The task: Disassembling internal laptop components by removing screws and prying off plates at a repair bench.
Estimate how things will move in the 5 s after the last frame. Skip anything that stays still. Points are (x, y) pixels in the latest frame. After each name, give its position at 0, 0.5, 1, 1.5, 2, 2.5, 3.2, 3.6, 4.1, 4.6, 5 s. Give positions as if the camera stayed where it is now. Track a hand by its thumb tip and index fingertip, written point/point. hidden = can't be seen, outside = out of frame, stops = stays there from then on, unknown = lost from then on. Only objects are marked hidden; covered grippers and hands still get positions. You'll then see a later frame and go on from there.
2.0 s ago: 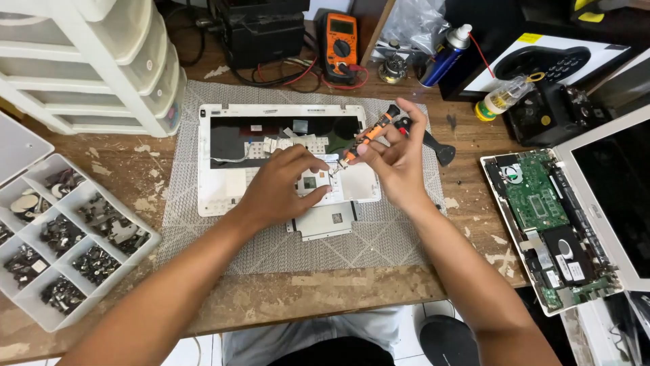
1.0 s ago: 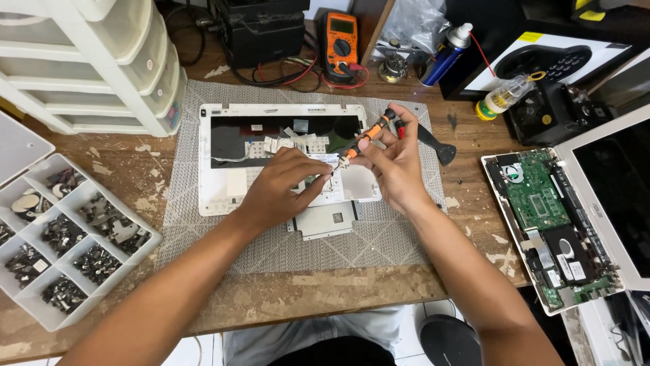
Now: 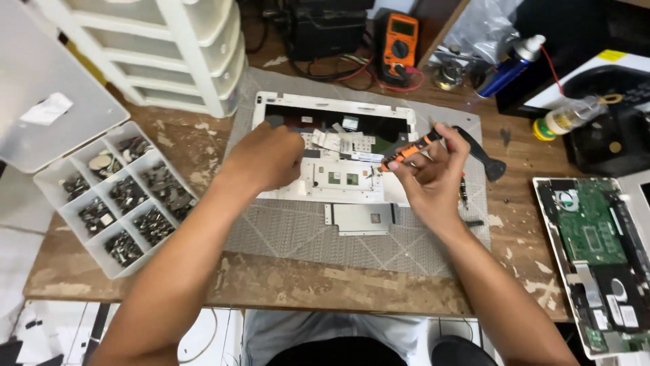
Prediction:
orange and black screwdriver: (408, 153) (403, 155) (364, 154) (331, 158) (323, 161) (322, 162) (325, 160) (323, 160) (317, 155) (322, 156) (321, 151)
left hand: (290, 166)/(287, 172) (273, 165)/(272, 170) (280, 152)/(280, 157) (296, 159)/(299, 157) (294, 169)/(299, 160) (295, 171)/(303, 161) (301, 190)/(310, 180) (305, 178)/(327, 150) (328, 158)/(319, 144) (328, 160)/(326, 145) (335, 157)/(323, 145)
right hand: (394, 162)/(441, 123) (392, 168)/(431, 131) (351, 166)/(386, 127) (324, 171)/(347, 135) (318, 171)/(332, 139) (318, 177)/(330, 144) (319, 172)/(333, 142) (317, 174)/(327, 138) (312, 173)/(319, 137) (314, 173)/(325, 143) (312, 171)/(319, 135)

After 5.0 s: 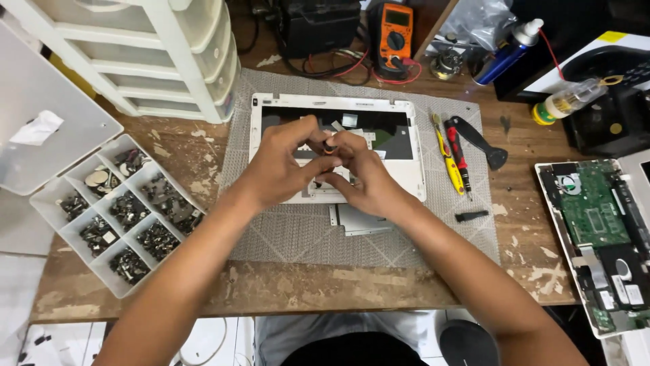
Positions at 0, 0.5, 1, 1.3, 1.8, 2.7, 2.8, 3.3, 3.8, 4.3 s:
left hand: (341, 161)/(329, 150) (343, 162)/(329, 144) (331, 161)/(332, 146) (335, 167)/(323, 147) (337, 163)/(336, 158) (334, 162)/(347, 137) (338, 164)/(346, 138) (337, 162)/(343, 155) (336, 161)/(337, 160) (342, 163)/(338, 161)
right hand: (318, 175)/(323, 139) (318, 174)/(330, 141) (319, 175)/(333, 142) (323, 179)/(323, 142) (319, 177)/(319, 140) (333, 176)/(337, 136) (328, 179)/(341, 139) (333, 177)/(340, 141) (324, 183)/(335, 140) (325, 185)/(335, 137)

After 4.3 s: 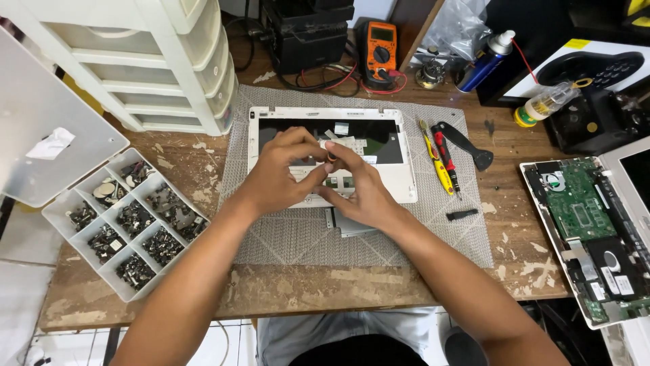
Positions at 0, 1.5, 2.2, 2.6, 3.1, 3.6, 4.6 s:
orange and black screwdriver: (330, 163) (388, 128) (383, 132) (381, 132) (379, 133) (370, 141) (340, 161)
left hand: (334, 166)/(330, 164) (322, 192)/(329, 189) (318, 191)/(328, 190) (318, 182)/(326, 183) (345, 182)/(349, 168) (350, 178)/(354, 168) (325, 144)/(328, 141)
right hand: (319, 188)/(327, 142) (378, 137)/(420, 93) (373, 142)/(407, 97) (370, 143)/(409, 96) (376, 140)/(401, 104) (374, 142)/(380, 119) (430, 153)/(437, 147)

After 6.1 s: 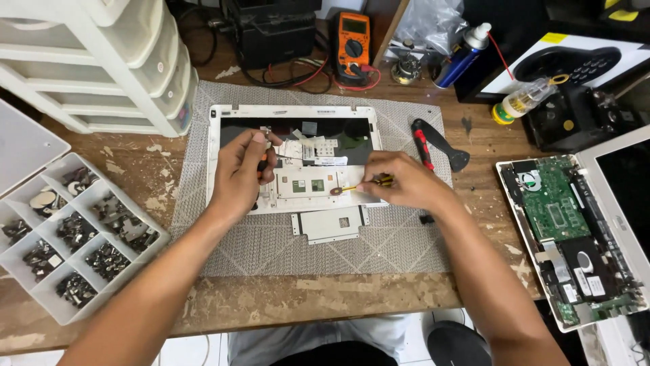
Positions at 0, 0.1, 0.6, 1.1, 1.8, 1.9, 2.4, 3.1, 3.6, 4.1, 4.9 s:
yellow-handled brush: (372, 184) (370, 184) (350, 178) (307, 203) (306, 212) (303, 219) (301, 232) (299, 229) (302, 230) (307, 233) (308, 230)
right hand: (363, 189)/(365, 191) (361, 190)/(365, 191) (345, 186)/(346, 177) (312, 200)/(307, 201) (310, 212)/(309, 213) (305, 219)/(308, 219) (294, 223)/(300, 219) (292, 219)/(296, 214) (294, 223)/(299, 218) (301, 226)/(304, 223) (301, 222)/(303, 219)

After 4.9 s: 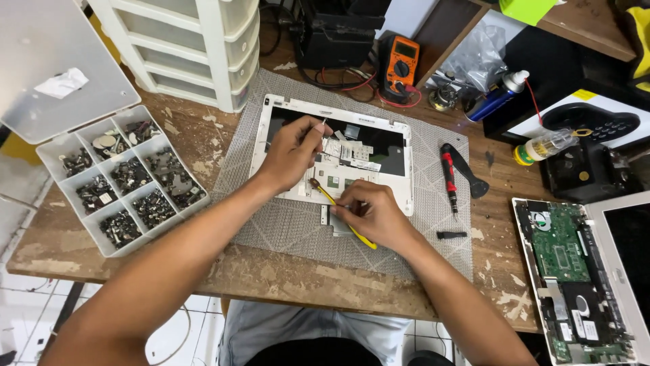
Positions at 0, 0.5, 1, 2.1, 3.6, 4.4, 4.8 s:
yellow-handled brush: (343, 216) (343, 210) (404, 185) (399, 191) (357, 193) (352, 195) (347, 195)
right hand: (333, 210)/(336, 207) (331, 207)/(332, 202) (400, 189)/(390, 183) (399, 193)/(386, 187) (353, 194)/(347, 189) (345, 194)/(339, 193) (343, 193)/(336, 192)

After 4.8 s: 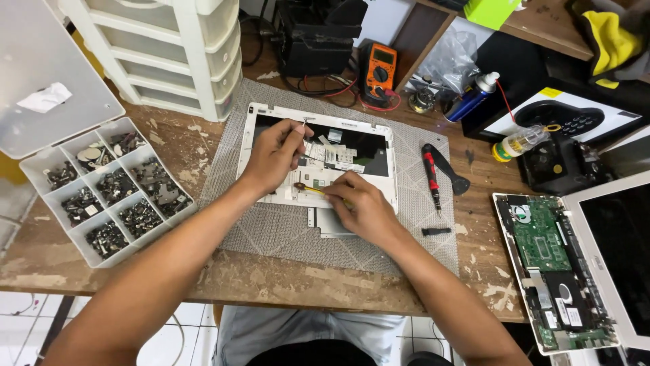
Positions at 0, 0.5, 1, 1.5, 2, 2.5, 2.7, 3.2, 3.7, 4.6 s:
orange and black screwdriver: (295, 151) (293, 150) (295, 152) (295, 152) (294, 152) (294, 150) (294, 150) (298, 160) (311, 173) (363, 173)
yellow-handled brush: (333, 196) (336, 197) (334, 195) (380, 186) (385, 192) (382, 188) (403, 158) (422, 168) (415, 172) (415, 172)
left hand: (297, 130)/(309, 137) (295, 128)/(310, 136) (297, 130)/(309, 137) (298, 131)/(312, 138) (298, 130)/(311, 139) (299, 132)/(312, 138) (301, 134)/(313, 136) (299, 147)/(320, 137) (315, 147)/(328, 137) (339, 172)/(336, 151)
right hand: (329, 195)/(322, 194) (331, 197)/(325, 196) (330, 194)/(324, 191) (373, 191)/(373, 185) (379, 197)/(377, 192) (375, 193)/(369, 189) (398, 160)/(395, 151) (412, 162)/(420, 154) (398, 160)/(402, 154) (362, 184)/(357, 162)

